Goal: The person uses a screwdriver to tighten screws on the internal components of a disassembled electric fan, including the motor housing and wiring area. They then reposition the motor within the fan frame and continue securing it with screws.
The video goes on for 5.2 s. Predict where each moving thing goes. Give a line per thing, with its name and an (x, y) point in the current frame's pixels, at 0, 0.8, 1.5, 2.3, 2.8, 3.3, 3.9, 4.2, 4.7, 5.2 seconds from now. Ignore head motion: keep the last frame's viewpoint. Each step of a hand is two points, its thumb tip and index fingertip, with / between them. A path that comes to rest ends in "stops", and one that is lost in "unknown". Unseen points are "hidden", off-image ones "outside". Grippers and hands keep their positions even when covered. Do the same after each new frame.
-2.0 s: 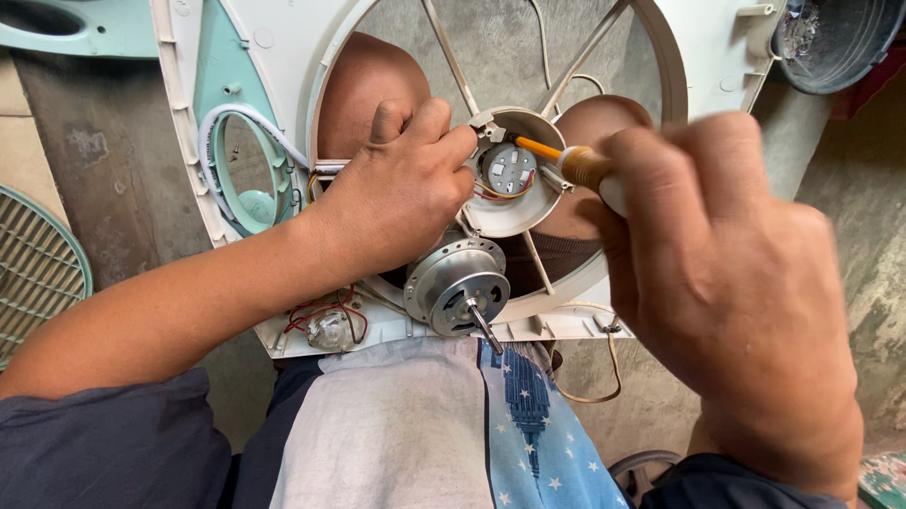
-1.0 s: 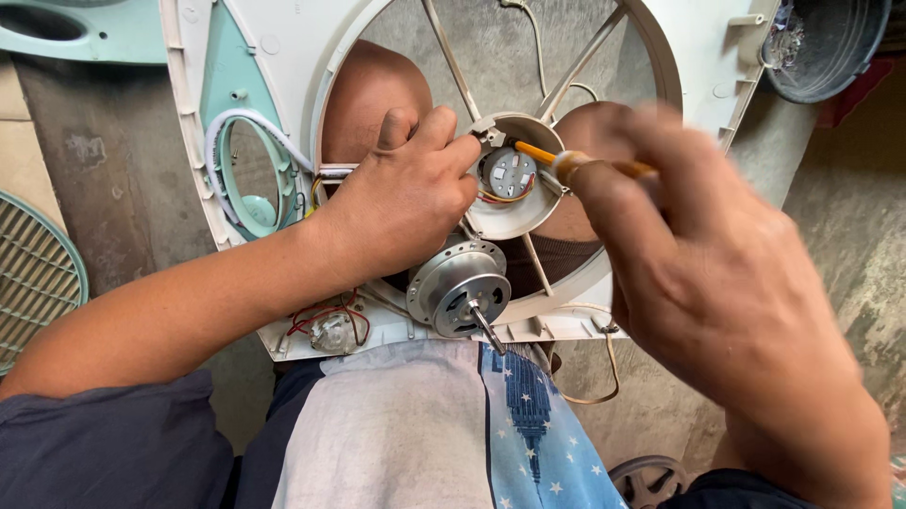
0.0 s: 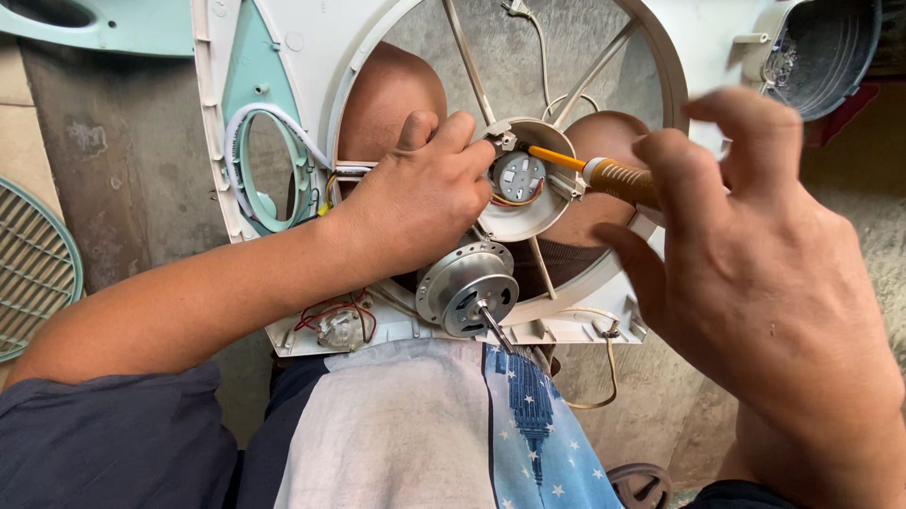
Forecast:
orange and white screwdriver: (609, 175) (607, 176) (599, 176) (602, 185) (597, 187) (601, 189) (604, 188) (605, 189) (609, 183) (623, 163)
white plastic fan frame: (515, 170) (519, 172) (517, 179) (520, 192) (520, 191) (520, 186) (521, 182) (522, 179) (523, 179) (516, 210)
left hand: (465, 201)/(460, 200) (468, 193)/(465, 183) (510, 145)/(511, 145) (484, 127)/(530, 100) (477, 127)/(519, 96) (472, 135)/(520, 100) (475, 140)/(523, 106) (478, 144)/(519, 108) (480, 124)/(511, 114) (587, 193)/(607, 155)
right hand: (616, 213)/(692, 184) (592, 208)/(667, 159) (595, 197)/(653, 164) (605, 203)/(643, 192) (591, 201)/(638, 180) (583, 202)/(638, 180) (585, 203)/(639, 180) (603, 210)/(635, 186) (607, 202)/(659, 206) (569, 212)/(619, 142)

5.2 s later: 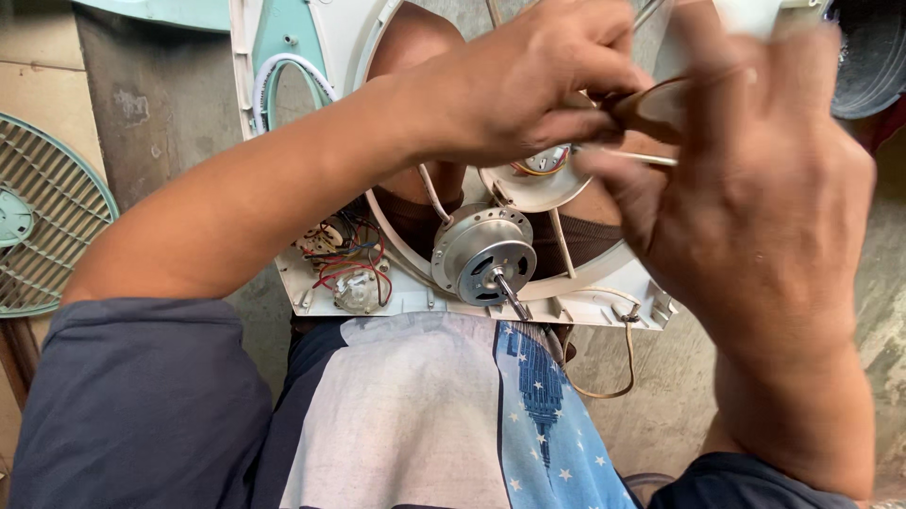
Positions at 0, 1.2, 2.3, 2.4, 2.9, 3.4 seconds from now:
orange and white screwdriver: (654, 107) (666, 99) (658, 130) (651, 133) (660, 125) (660, 133)
white plastic fan frame: (535, 163) (535, 163) (539, 145) stops
left hand: (614, 149)/(637, 106) (631, 150)/(625, 87) (545, 116)/(555, 103) (547, 115)/(546, 101) (558, 105)/(550, 95) (552, 102)/(544, 94)
right hand: (593, 155)/(651, 77) (665, 134)/(697, 87) (643, 139)/(699, 104) (639, 144)/(714, 112) (670, 165)/(749, 97) (638, 178)/(726, 115)

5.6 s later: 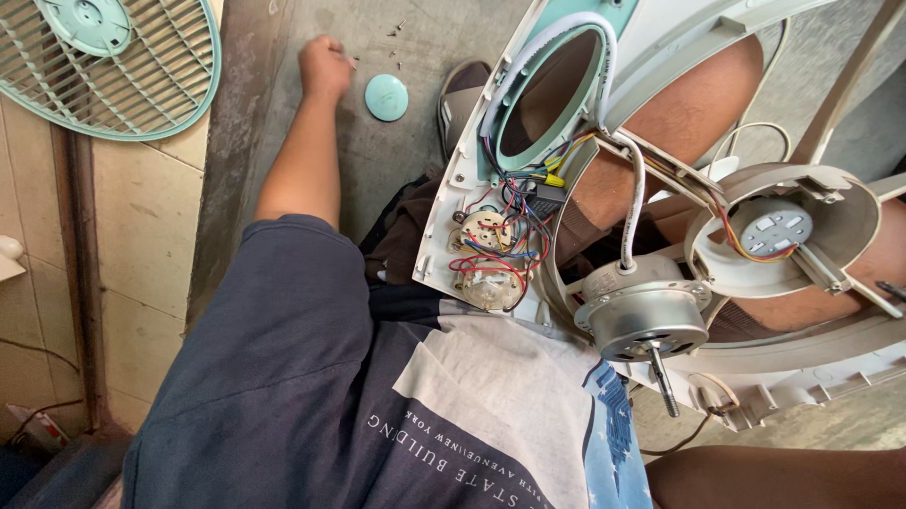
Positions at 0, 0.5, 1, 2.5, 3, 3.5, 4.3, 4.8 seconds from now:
white plastic fan frame: (776, 230) (776, 230) (776, 230) (776, 230) (776, 230) (776, 230) (801, 248) (810, 257)
small metal screw: hidden hidden hidden (846, 298) (853, 287) (814, 248) outside hidden
left hand: (354, 47)/(344, 34) (367, 58)/(362, 52) outside (842, 296)/(865, 296) (843, 283)/(869, 283) (853, 237)/(893, 233) (847, 241)/(841, 236) (883, 234)/(886, 225)

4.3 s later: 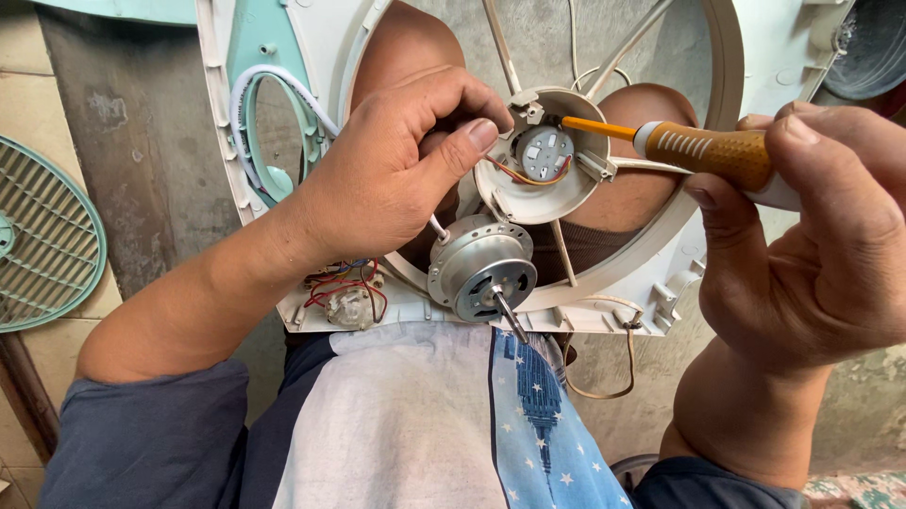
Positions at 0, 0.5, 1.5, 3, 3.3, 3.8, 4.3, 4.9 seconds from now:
orange and white screwdriver: (682, 146) (641, 156) (634, 158) (635, 155) (618, 154) (619, 164) (623, 157) (610, 162)
left hand: (490, 129)/(505, 127) (497, 111)/(510, 104) (501, 142)/(505, 125) (464, 155)/(472, 136) (450, 148)/(480, 151) (491, 145)/(487, 125) (495, 141)/(494, 128) (486, 122)/(489, 94)
right hand: (696, 182)/(780, 139) (655, 207)/(740, 126) (640, 178)/(785, 42) (634, 178)/(715, 70) (621, 180)/(652, 123) (611, 188)/(658, 156) (615, 173)/(660, 164) (598, 191)/(640, 149)

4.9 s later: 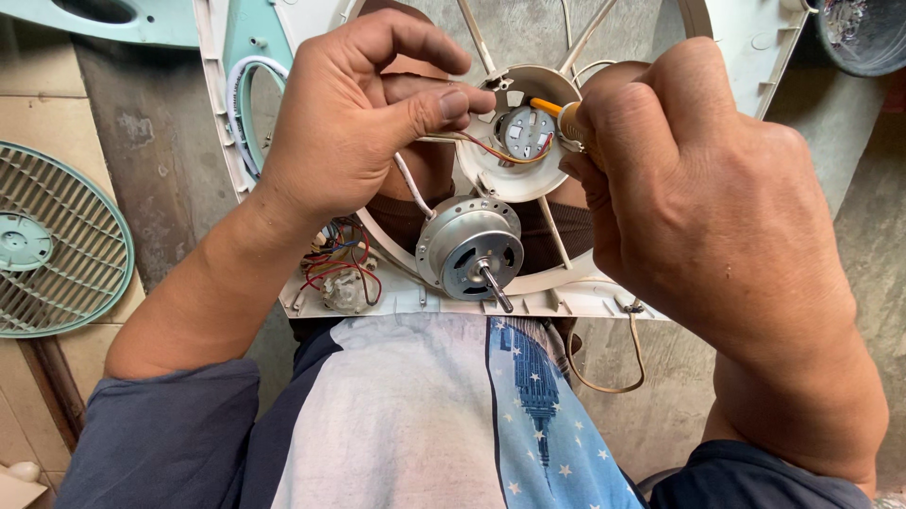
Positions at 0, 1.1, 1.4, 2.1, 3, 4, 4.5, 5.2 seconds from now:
orange and white screwdriver: (571, 120) (739, 162) (717, 155) (695, 143) (739, 173) (635, 207) (614, 202) (572, 201)
small metal screw: hidden (517, 49) (512, 35) hidden (507, 76) (528, 165) hidden hidden
left hand: (454, 97)/(455, 69) (477, 41)/(504, 54) (475, 37)/(504, 52) (459, 30)/(482, 44) (513, 94)/(527, 72) (483, 150)/(488, 141) (479, 143)/(489, 140) (477, 145)/(485, 138)
right hand: (564, 153)/(597, 103) (807, 253)/(836, 227) (799, 247)/(825, 219) (792, 218)/(810, 191) (830, 234)/(833, 208) (638, 227)/(694, 205) (617, 220)/(661, 203) (573, 239)/(595, 204)

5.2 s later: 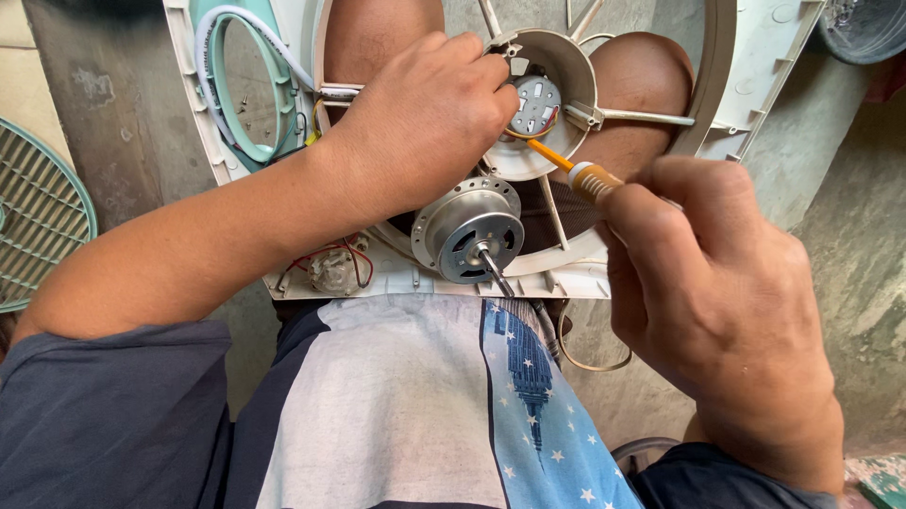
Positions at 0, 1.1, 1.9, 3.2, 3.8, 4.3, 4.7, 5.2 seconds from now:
orange and white screwdriver: (595, 184) (585, 181) (602, 193) (582, 189) (582, 197) (581, 193) (684, 228) (680, 272)
left hand: (482, 118)/(491, 110) (482, 116)/(484, 111) (476, 124)/(479, 120) (467, 125)/(466, 125) (481, 120)/(482, 115) (475, 123)/(486, 113) (428, 208)/(444, 164) (398, 212)/(419, 183)
right hand: (592, 225)/(624, 188) (580, 234)/(599, 187) (602, 230)/(616, 156) (558, 220)/(628, 147) (598, 241)/(591, 211) (579, 216)/(611, 204) (666, 262)/(706, 229) (538, 295)/(531, 204)

